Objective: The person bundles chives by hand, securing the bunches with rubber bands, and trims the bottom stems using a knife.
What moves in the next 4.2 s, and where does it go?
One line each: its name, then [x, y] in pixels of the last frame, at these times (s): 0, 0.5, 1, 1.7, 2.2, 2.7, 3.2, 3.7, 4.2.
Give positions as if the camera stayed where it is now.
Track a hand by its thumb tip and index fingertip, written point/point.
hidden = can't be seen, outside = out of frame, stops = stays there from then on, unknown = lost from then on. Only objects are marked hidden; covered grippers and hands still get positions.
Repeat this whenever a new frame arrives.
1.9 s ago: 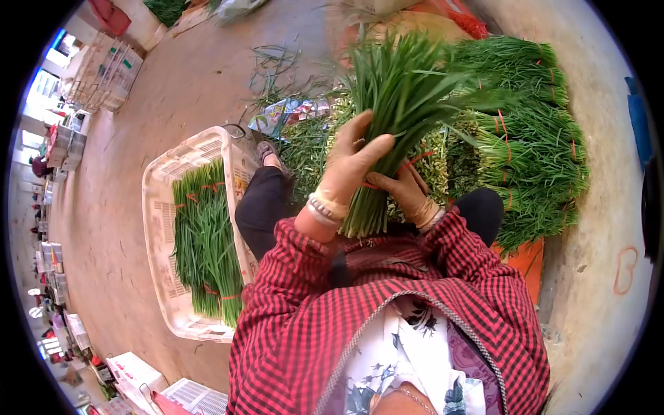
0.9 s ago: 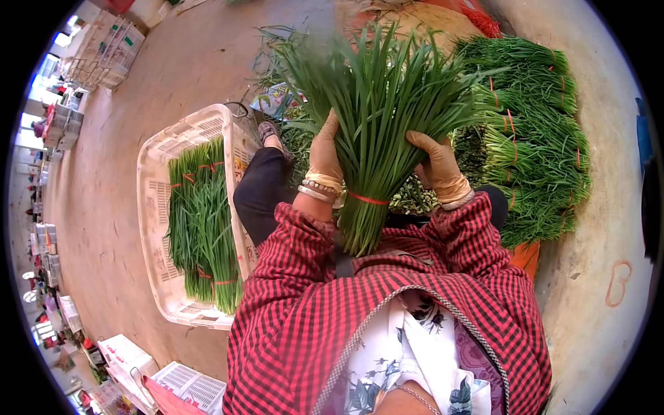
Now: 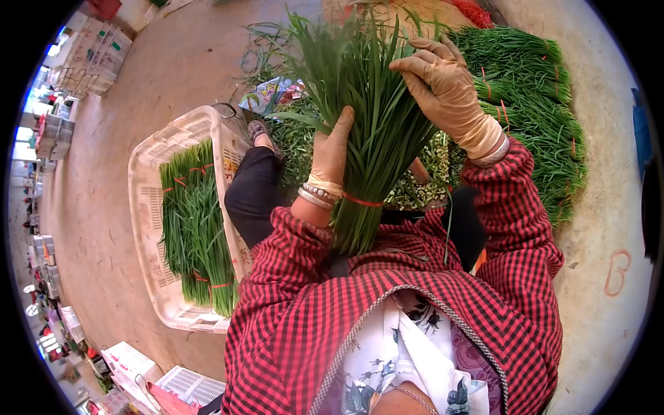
chive bundle with red band: [371, 140] [370, 137] [374, 135] [344, 133] [371, 116] [382, 127] [353, 137] [320, 110] [379, 112]
left hand: [347, 109]/[353, 106] [343, 108]/[351, 108] [352, 111]/[357, 107] [305, 107]/[325, 109] [331, 102]/[324, 90] [391, 137]/[374, 106] [311, 113]/[327, 106] [266, 119]/[284, 91] [348, 142]/[384, 136]
right hand: [408, 71]/[398, 64] [399, 100]/[395, 94] [395, 45]/[383, 26] [456, 26]/[456, 8] [409, 77]/[402, 74] [413, 84]/[410, 78] [443, 89]/[431, 80] [364, 172]/[365, 133] [436, 108]/[416, 91]

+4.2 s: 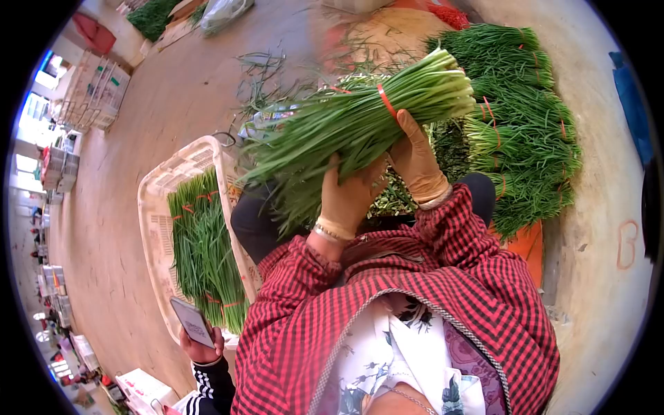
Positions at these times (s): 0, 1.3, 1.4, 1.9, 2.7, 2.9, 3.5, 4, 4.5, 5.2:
chive bundle with red band: [358, 124] [341, 91] [338, 96] [334, 67] [286, 163] [273, 165] [245, 194] [231, 207] [242, 203] [234, 209]
left hand: [334, 155]/[366, 146] [169, 127]/[288, 139] [173, 127]/[275, 135] [165, 130]/[279, 128] [132, 268]/[141, 247] [221, 181]/[233, 164] [201, 203]/[215, 175] [203, 212]/[213, 187] [214, 208]/[224, 182] [217, 204]/[229, 180]
right hand: [407, 112]/[389, 100] [370, 163]/[366, 141] [370, 165]/[366, 143] [372, 170]/[368, 145] [333, 185]/[319, 138] [392, 157]/[390, 148] [359, 146]/[354, 155] [293, 209]/[296, 209] [306, 160]/[304, 157] [268, 204]/[274, 206]

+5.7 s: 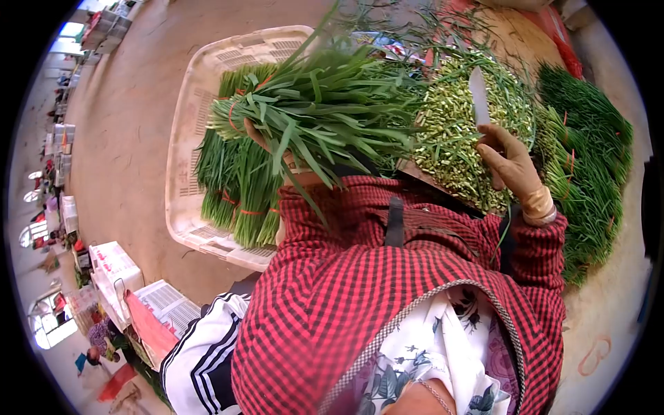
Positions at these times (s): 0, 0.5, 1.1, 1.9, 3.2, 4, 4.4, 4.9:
chive bundle with red band: [306, 109] [295, 133] [254, 134] [388, 95] [298, 102] [190, 139] [221, 164] [222, 146]
left hand: [256, 123]/[276, 102] [237, 138]/[257, 115] [242, 112]/[272, 82] [333, 112]/[352, 118] [328, 95]/[329, 81] [208, 174]/[184, 151] [245, 180]/[226, 184] [246, 165]/[224, 161]
right hand: [478, 148]/[477, 133] [461, 151]/[453, 143] [458, 112]/[449, 94] [386, 105]/[387, 53] [335, 165]/[359, 92] [436, 163]/[434, 151] [419, 169]/[420, 154] [451, 161]/[450, 146]

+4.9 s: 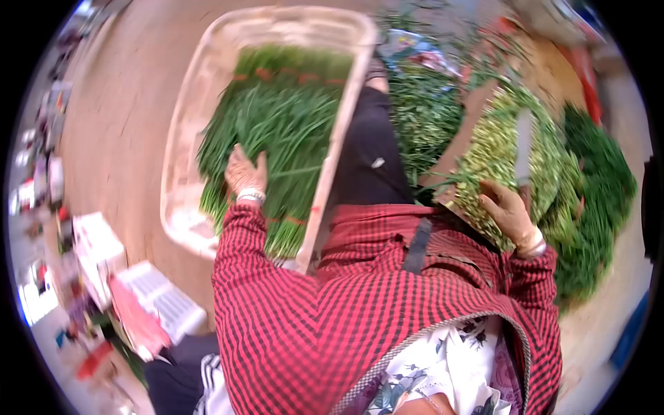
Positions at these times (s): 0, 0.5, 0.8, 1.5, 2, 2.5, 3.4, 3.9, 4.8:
chive bundle with red band: [244, 140] hidden hidden hidden hidden hidden [262, 155] stops
chive bundle with red band: hidden hidden [555, 299] [560, 302] [561, 302] [605, 313] [504, 180] [490, 166] [495, 173]
knife with wooden handle: [523, 174] [523, 174] [523, 174] [523, 174] [523, 174] [523, 174] [548, 179] [562, 213] [537, 174]
left hand: [262, 156]/[236, 148] [333, 70]/[317, 58] [451, 94]/[447, 73] [510, 162]/[495, 170] [493, 152]/[478, 159] [576, 171]/[571, 165] [549, 213]/[568, 161] [518, 188]/[521, 121] [510, 189]/[513, 158]
right hand: [482, 199]/[482, 181] [564, 271]/[564, 269] [505, 302]/[501, 304] [550, 298]/[544, 303] [557, 303]/[553, 302] [589, 315]/[595, 304] [530, 208]/[531, 201] [547, 246]/[549, 236] [528, 204]/[531, 203]

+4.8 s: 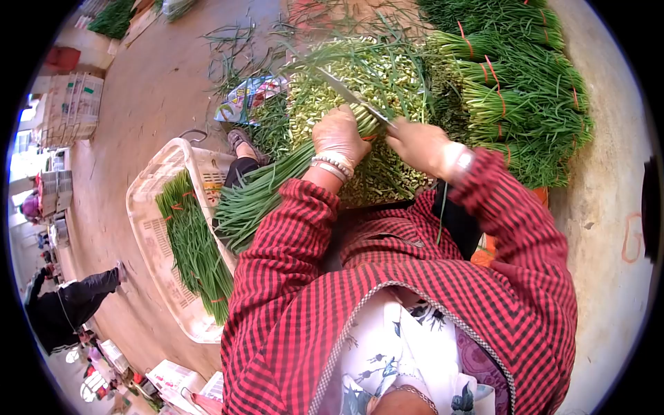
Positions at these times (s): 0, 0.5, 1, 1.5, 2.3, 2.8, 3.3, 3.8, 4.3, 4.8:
chive bundle with red band: [296, 171] [297, 167] [348, 157] [381, 146] [251, 183] [250, 186] [214, 201] [233, 203] [240, 174] [307, 160]
knife with wooden handle: [368, 109] [367, 116] [376, 132] stops
left hand: [366, 143]/[343, 118] [364, 140]/[339, 115] [375, 176]/[376, 108] [329, 207]/[340, 197] [209, 188]/[225, 158] [200, 193]/[211, 165] [172, 217]/[170, 183] [196, 192]/[204, 166] [225, 175]/[229, 156] [250, 161]/[262, 143]
right hand: [390, 140]/[398, 133] [391, 151]/[401, 144] [407, 115]/[405, 121] [390, 153]/[366, 152] [356, 235]/[364, 228] [369, 237]/[376, 233] [491, 150]/[495, 150] [305, 230]/[303, 213] [320, 210]/[323, 138] [378, 78]/[376, 71]

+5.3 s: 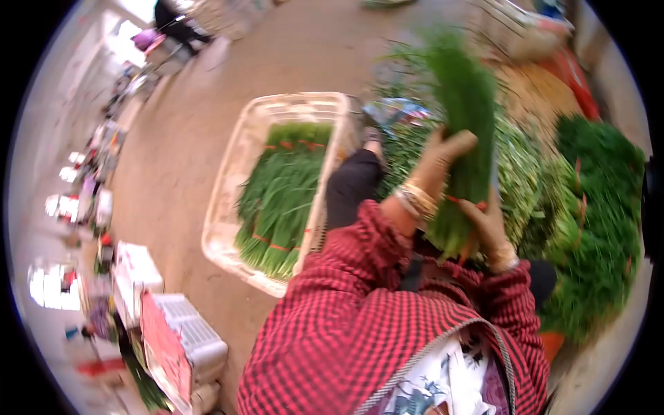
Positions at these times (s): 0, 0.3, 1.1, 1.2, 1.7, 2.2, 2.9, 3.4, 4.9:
chive bundle with red band: [464, 150] [476, 163] [456, 176] [455, 177] [461, 184] [452, 180] [454, 179] [429, 168] [461, 175]
left hand: [470, 136]/[471, 124] [453, 176]/[464, 184] [436, 140]/[446, 143] [434, 143]/[444, 146] [436, 149]/[449, 150] [437, 148]/[448, 148] [434, 149]/[448, 146] [413, 139]/[426, 139] [440, 155]/[449, 151]
right hand: [465, 199]/[469, 176] [490, 206]/[470, 197] [522, 165]/[519, 162] [524, 168]/[518, 166] [526, 167]/[520, 171] [500, 180]/[506, 173] [476, 163]/[477, 146] [519, 198]/[523, 197] [473, 206]/[480, 192]

